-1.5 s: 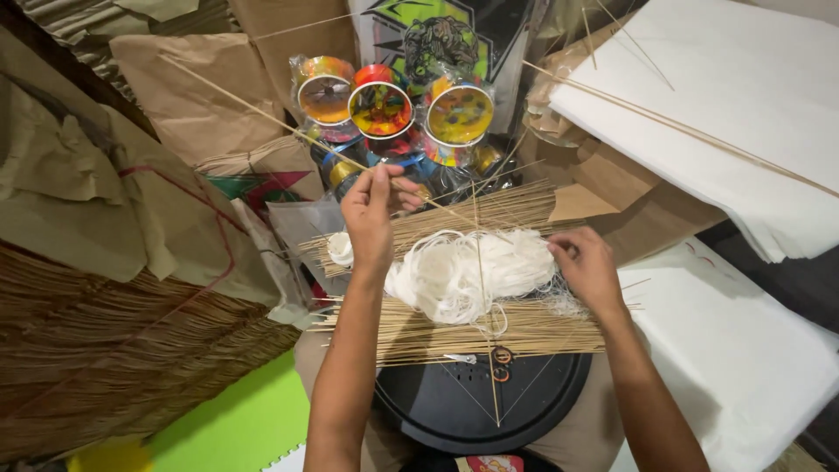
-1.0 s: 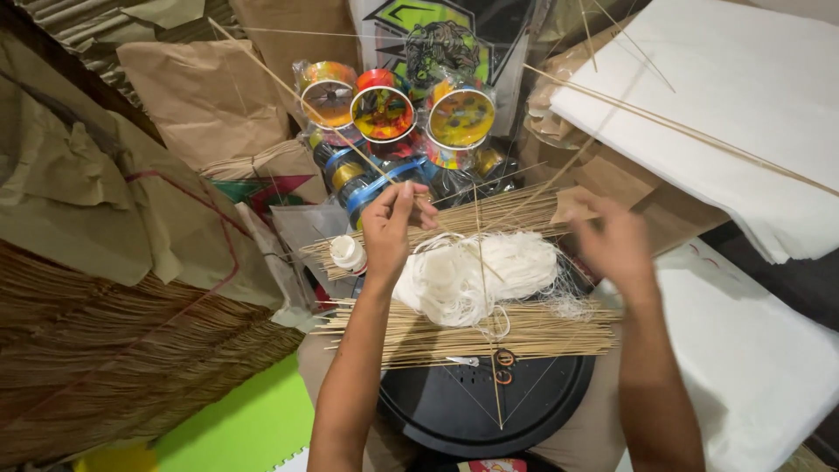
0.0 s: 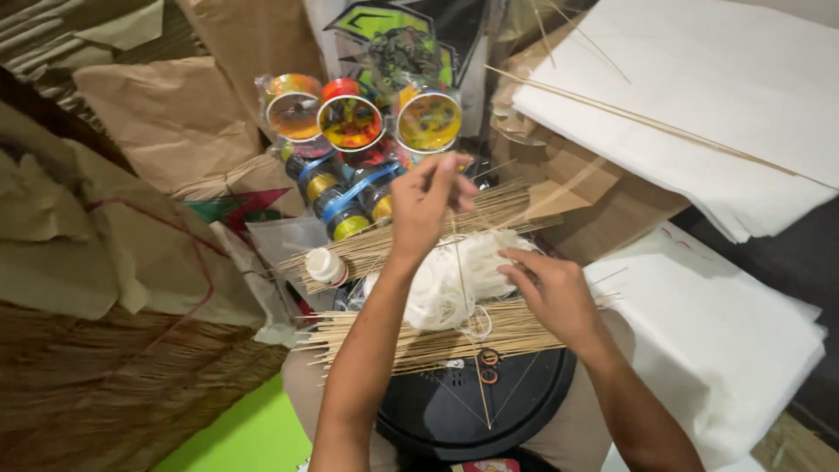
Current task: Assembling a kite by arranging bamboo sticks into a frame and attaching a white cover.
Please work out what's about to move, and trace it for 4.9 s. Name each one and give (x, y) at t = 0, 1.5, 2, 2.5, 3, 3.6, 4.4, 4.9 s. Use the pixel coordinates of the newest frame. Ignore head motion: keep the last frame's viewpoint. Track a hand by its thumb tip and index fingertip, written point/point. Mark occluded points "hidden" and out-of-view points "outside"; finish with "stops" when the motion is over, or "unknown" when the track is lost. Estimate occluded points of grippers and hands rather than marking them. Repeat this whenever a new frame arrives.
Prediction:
bamboo kite frame with string: (505, 216) (697, 88) (742, 9) stops
bamboo kite frame with string: hidden hidden (481, 139) (470, 133) (496, 45) (569, 5) (552, 97) (581, 154)
left hand: (448, 157)/(466, 160) (503, 257)/(508, 246) (469, 232)/(440, 214) (454, 176)/(459, 166) (463, 54)/(473, 46) outside (542, 137)/(552, 128) (557, 189)/(557, 123)
right hand: (507, 271)/(503, 252) (686, 132)/(695, 141) (652, 134)/(679, 133) (537, 190)/(542, 180) (578, 155)/(587, 145) (645, 52)/(676, 15) (539, 91)/(535, 75) (584, 151)/(578, 144)

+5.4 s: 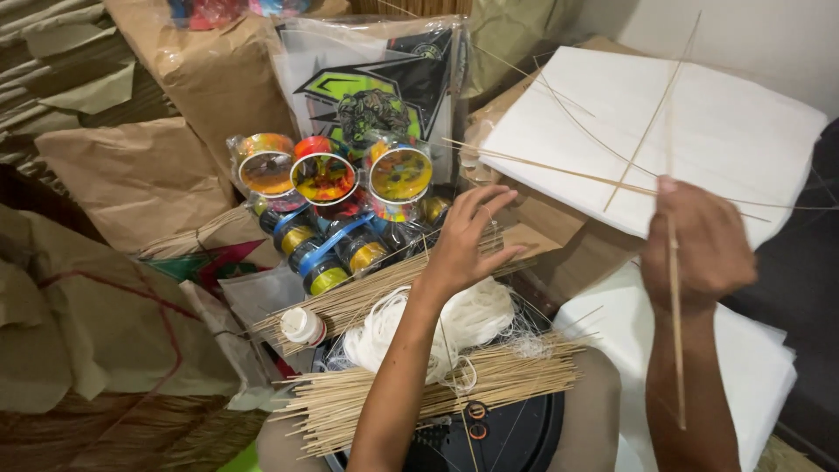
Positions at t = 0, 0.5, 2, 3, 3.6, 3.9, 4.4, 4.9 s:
bamboo kite frame with string: (645, 134) (645, 134) (626, 142) (601, 146) (599, 156) (608, 135) stops
bamboo kite frame with string: (670, 197) (711, 136) (668, 86) (611, 113) stops
pair of long bamboo sticks: (599, 178) (599, 178) (599, 178) (599, 178) (578, 204) (570, 210) (578, 209) (594, 177)
left hand: (527, 249)/(516, 193) (553, 277)/(544, 205) (555, 145)/(555, 124) (439, 149)/(437, 134) (408, 179)/(411, 171) (428, 222)/(425, 208) (442, 279)/(441, 254) (452, 233)/(453, 218)
right hand: (665, 193)/(658, 188) (696, 149)/(697, 138) (603, 139)/(601, 117) (569, 131)/(564, 130) (564, 148)/(551, 135) (547, 171)/(540, 155) (528, 231)/(527, 226) (525, 169)/(536, 165)

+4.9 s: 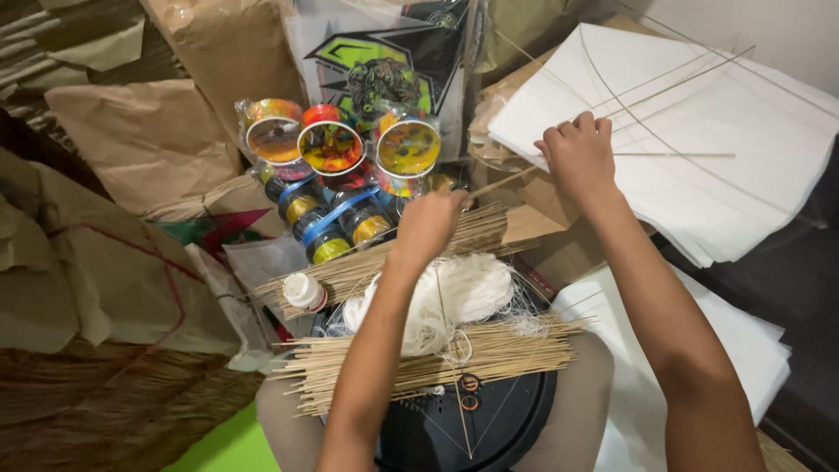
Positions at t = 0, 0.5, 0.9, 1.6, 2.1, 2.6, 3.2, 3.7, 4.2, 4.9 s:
pair of long bamboo sticks: (610, 155) (621, 156) (627, 163) (617, 134) (625, 123) stops
left hand: (462, 206)/(465, 191) (510, 183)/(496, 165) (500, 131)/(502, 137) (515, 89)/(526, 90) (599, 156)/(611, 124) (570, 157)/(571, 127) (598, 179)/(620, 143) (593, 160)/(621, 128) (578, 170)/(595, 144) (711, 344)/(690, 339)
right hand: (540, 146)/(551, 142) (543, 157)/(547, 152) (550, 150)/(556, 135) (598, 127)/(594, 121) (576, 130)/(572, 125) (605, 205)/(611, 178) (622, 195)/(625, 196) (614, 183)/(618, 175) (616, 176)/(619, 175) (754, 330)/(765, 322)

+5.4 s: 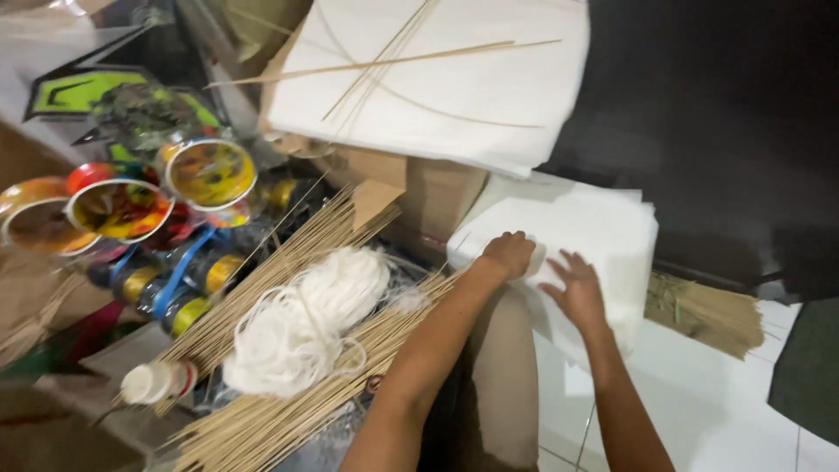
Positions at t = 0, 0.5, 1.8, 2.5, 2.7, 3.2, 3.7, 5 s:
translucent white kite cover sheet: (564, 249) (564, 249) (532, 250) (535, 269) (535, 269) (558, 283) (557, 285) (331, 359)
left hand: (524, 259)/(526, 249) (485, 247)/(503, 231) (495, 249)/(495, 250) (513, 243)/(511, 244) (524, 235)/(526, 234) (550, 236)/(556, 217) (526, 215)/(532, 205) (350, 351)/(351, 352)
right hand: (543, 281)/(548, 257) (523, 269)/(528, 243) (537, 267)/(534, 265) (553, 261)/(553, 261) (563, 255)/(565, 253) (591, 239)/(599, 241) (592, 241)/(609, 230) (615, 280)/(638, 271)

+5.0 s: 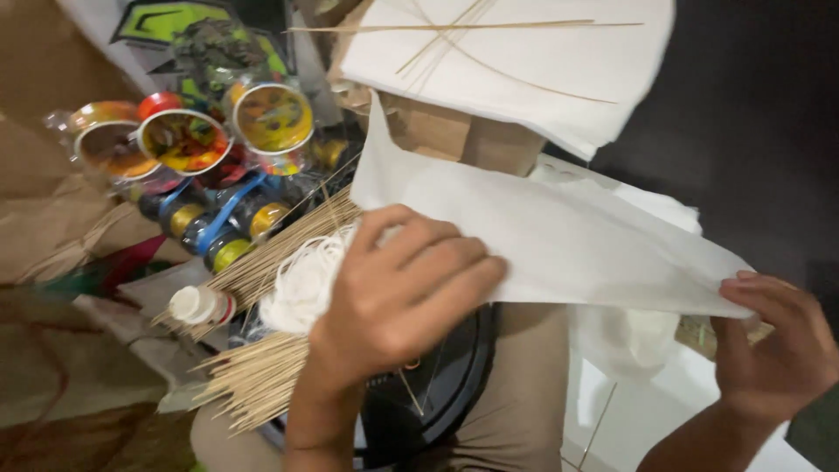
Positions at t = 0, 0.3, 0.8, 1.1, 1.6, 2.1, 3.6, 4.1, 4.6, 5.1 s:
bamboo kite frame with string: (393, 347) (393, 347) (393, 347) (393, 347) (393, 347) (393, 347) (345, 311) (328, 240) (410, 111) (499, 55)
translucent white kite cover sheet: (537, 236) (501, 256) (370, 272) (353, 261) (335, 219) (365, 229) (91, 216) (51, 218) (21, 219) (121, 202)
left hand: (496, 264)/(497, 265) (321, 275)/(306, 256) (123, 252)/(123, 240) (156, 255)/(144, 237) (391, 343)/(261, 261) (153, 242)/(144, 214) outside unknown
right hand: (703, 296)/(734, 290) (663, 276)/(693, 233) (543, 238)/(500, 120) (446, 180)/(437, 159) (317, 114)/(284, 81) (389, 102)/(357, 64) (379, 321)/(386, 319) (412, 292)/(409, 279) (470, 227)/(466, 217) (604, 182)/(594, 171)

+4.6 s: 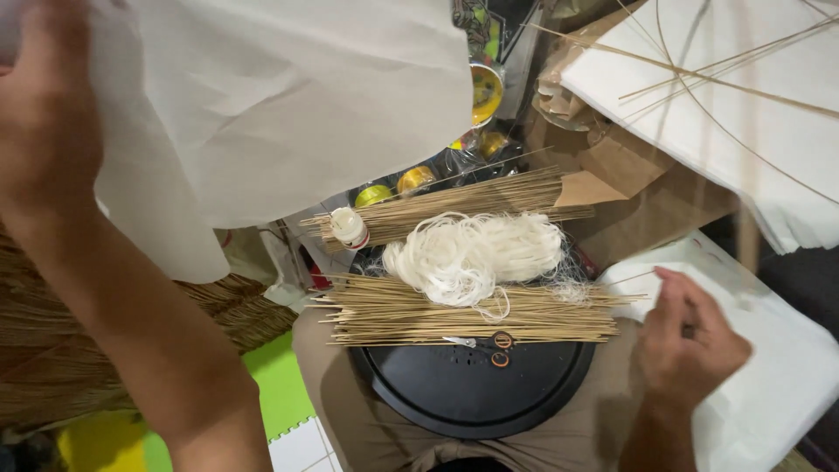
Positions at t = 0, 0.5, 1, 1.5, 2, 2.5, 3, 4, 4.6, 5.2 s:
bamboo kite frame with string: (741, 157) (801, 131) (832, 148) outside outside (823, 136) (765, 136) (828, 151) (815, 154) (830, 161)
translucent white kite cover sheet: (275, 111) (339, 126) (377, 122) (422, 183) (457, 230) (467, 332) (462, 343) (481, 338) stops
left hand: (133, 42)/(124, 25) (110, 43)/(108, 28) (153, 48)/(160, 33) unknown
right hand: (669, 282)/(669, 271) (834, 299)/(826, 284) outside outside outside (837, 243)/(810, 233) (772, 247)/(760, 239) (806, 268)/(780, 260) (803, 268)/(781, 265) (813, 276)/(787, 272)

